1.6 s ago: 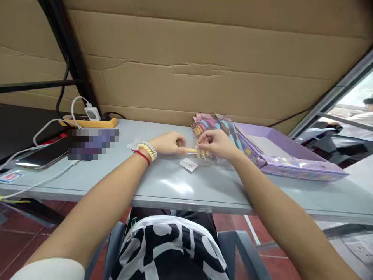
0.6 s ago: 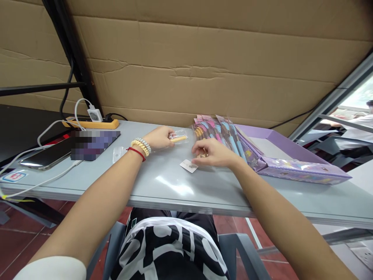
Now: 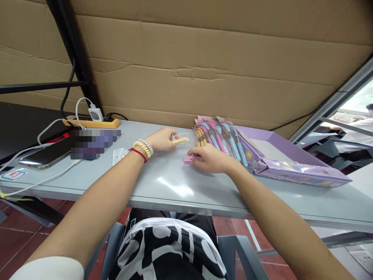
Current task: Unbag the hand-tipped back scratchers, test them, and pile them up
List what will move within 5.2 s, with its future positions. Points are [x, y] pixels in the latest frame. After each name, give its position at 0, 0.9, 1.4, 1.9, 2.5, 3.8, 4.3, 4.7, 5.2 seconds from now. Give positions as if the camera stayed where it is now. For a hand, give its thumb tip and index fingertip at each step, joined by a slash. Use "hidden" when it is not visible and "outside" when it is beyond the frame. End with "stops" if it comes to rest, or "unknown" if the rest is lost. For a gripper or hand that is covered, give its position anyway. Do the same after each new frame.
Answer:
yellow hand-tipped back scratcher: [177, 141] [180, 163] [183, 170] [182, 168] [181, 168] [177, 168] [175, 168] [178, 170] [180, 174]
clear plastic bag: [119, 155] [169, 177] [176, 184] [175, 184] [173, 183] [169, 181] [167, 180] [168, 182] [171, 186]
small pink and white label card: [189, 160] [199, 157] stops
left hand: [176, 149]/[177, 142] [206, 155]/[194, 144] [199, 148]/[197, 145] [197, 147]/[196, 144] [195, 146]/[194, 143] [198, 143]/[196, 144] [199, 141]/[195, 145] [203, 147]/[198, 142] [207, 153]/[193, 144]
right hand: [195, 161]/[189, 161] [197, 136]/[199, 135] [199, 136]/[198, 130] [201, 138]/[200, 130] [203, 136]/[204, 132] [206, 146]/[202, 146] [202, 142]/[203, 133] [198, 153]/[194, 136] [201, 154]/[193, 141]

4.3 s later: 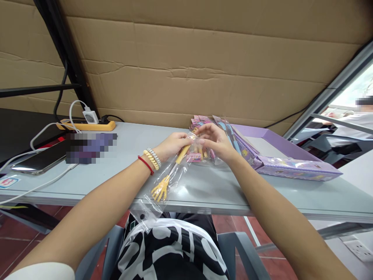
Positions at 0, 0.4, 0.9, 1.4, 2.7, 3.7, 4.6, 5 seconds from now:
yellow hand-tipped back scratcher: [173, 169] [176, 170] [178, 174] [179, 179] [189, 123] [209, 119] [202, 121] [193, 128]
clear plastic bag: [166, 181] [166, 183] [169, 187] [170, 189] [183, 112] [215, 105] [208, 108] [199, 116]
left hand: [196, 140]/[192, 144] [199, 147]/[195, 142] [203, 153]/[190, 144] [206, 157]/[193, 147] [199, 153]/[199, 134] [198, 143]/[193, 146] [198, 146]/[193, 147] [185, 146]/[181, 148]
right hand: [198, 142]/[199, 132] [195, 153]/[191, 136] [198, 154]/[190, 141] [202, 164]/[192, 155] [189, 154]/[192, 147] [193, 152]/[193, 145] [189, 161]/[190, 156] [192, 155]/[194, 157]

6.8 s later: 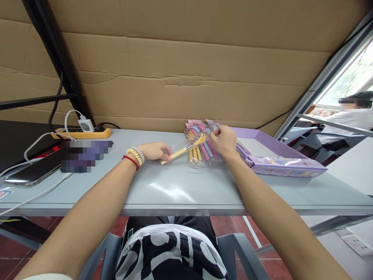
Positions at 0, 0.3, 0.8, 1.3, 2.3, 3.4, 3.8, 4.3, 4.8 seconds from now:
small pink and white label card: hidden hidden [225, 130] [221, 129] [217, 131] [209, 135] stops
right hand: [214, 133]/[217, 137] [215, 132]/[219, 135] [218, 131]/[221, 129] [220, 131]/[220, 128] [216, 132]/[220, 130] [210, 141]/[210, 136] [211, 142]/[209, 136] [210, 139]/[209, 138] [213, 137]/[211, 136]

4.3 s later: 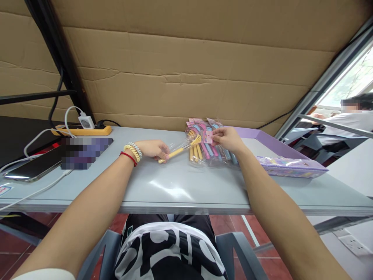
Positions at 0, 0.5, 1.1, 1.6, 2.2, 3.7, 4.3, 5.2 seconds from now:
yellow hand-tipped back scratcher: [181, 149] [182, 150] [182, 150] [182, 150] [182, 149] [216, 95] [252, 130] [265, 92]
clear plastic bag: [187, 144] [187, 143] [188, 143] [187, 143] [188, 143] [214, 82] [250, 127] [268, 80]
small pink and white label card: [207, 137] [208, 136] [208, 135] [209, 135] [210, 133] [220, 46] [246, 111] [279, 42]
left hand: [169, 161]/[165, 161] [169, 161]/[166, 161] [171, 161]/[166, 161] [171, 161]/[167, 161] [171, 160]/[167, 160] [188, 136]/[185, 142] [186, 152]/[186, 153] [185, 157]/[185, 158]
right hand: [211, 138]/[209, 137] [213, 136]/[212, 135] [205, 136]/[207, 133] [212, 137]/[210, 138] [209, 134]/[210, 134] [212, 127]/[211, 126] [252, 146]/[254, 150] [255, 123]/[253, 122]

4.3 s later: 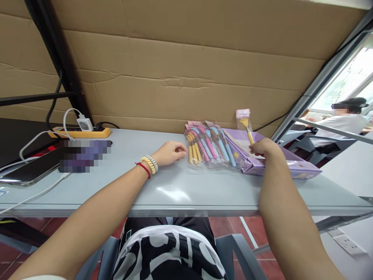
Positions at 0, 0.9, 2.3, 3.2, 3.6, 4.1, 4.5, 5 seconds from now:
yellow hand-tipped back scratcher: [249, 132] [261, 96] [214, 138] stops
clear plastic bag: [247, 129] [263, 85] [212, 135] stops
small pink and white label card: [243, 114] [273, 50] [205, 120] stops
left hand: [186, 155]/[185, 155] [185, 159]/[185, 160] [179, 161]/[185, 154] [182, 166]/[180, 170] [184, 167]/[181, 169] [186, 168]/[183, 169] [186, 168]/[182, 170] [184, 160]/[185, 160]
right hand: [250, 148]/[251, 152] [251, 126]/[250, 125] [180, 157]/[171, 149] [180, 161]/[174, 156] [182, 162]/[177, 159] [184, 163]/[179, 160] [183, 163]/[178, 160] [187, 155]/[181, 150]

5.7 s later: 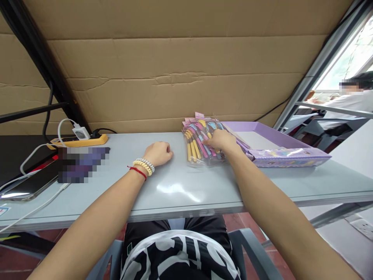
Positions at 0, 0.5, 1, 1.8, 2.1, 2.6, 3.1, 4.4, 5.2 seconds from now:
yellow hand-tipped back scratcher: [207, 131] [206, 126] [206, 124] [205, 126] [205, 125] [202, 127] [203, 126] [196, 132] [156, 105]
clear plastic bag: [206, 128] [207, 119] [215, 113] [215, 114] [215, 116] [213, 117] [213, 116] [210, 124] hidden
small pink and white label card: [199, 116] [209, 104] [241, 99] [246, 91] [245, 102] [242, 100] [241, 99] [236, 113] hidden
left hand: [170, 153]/[168, 155] [179, 152]/[175, 154] [187, 150]/[185, 148] [175, 146]/[177, 146] [179, 145]/[179, 141] [179, 144]/[175, 145] [178, 142]/[180, 145] [179, 143]/[172, 154] [148, 118]/[147, 133]
right hand: [203, 142]/[212, 143] [200, 132]/[203, 138] [183, 132]/[188, 135] [191, 120]/[191, 131] [201, 113]/[195, 127] [199, 113]/[193, 127] [205, 110]/[198, 126] [223, 112]/[219, 119] unknown

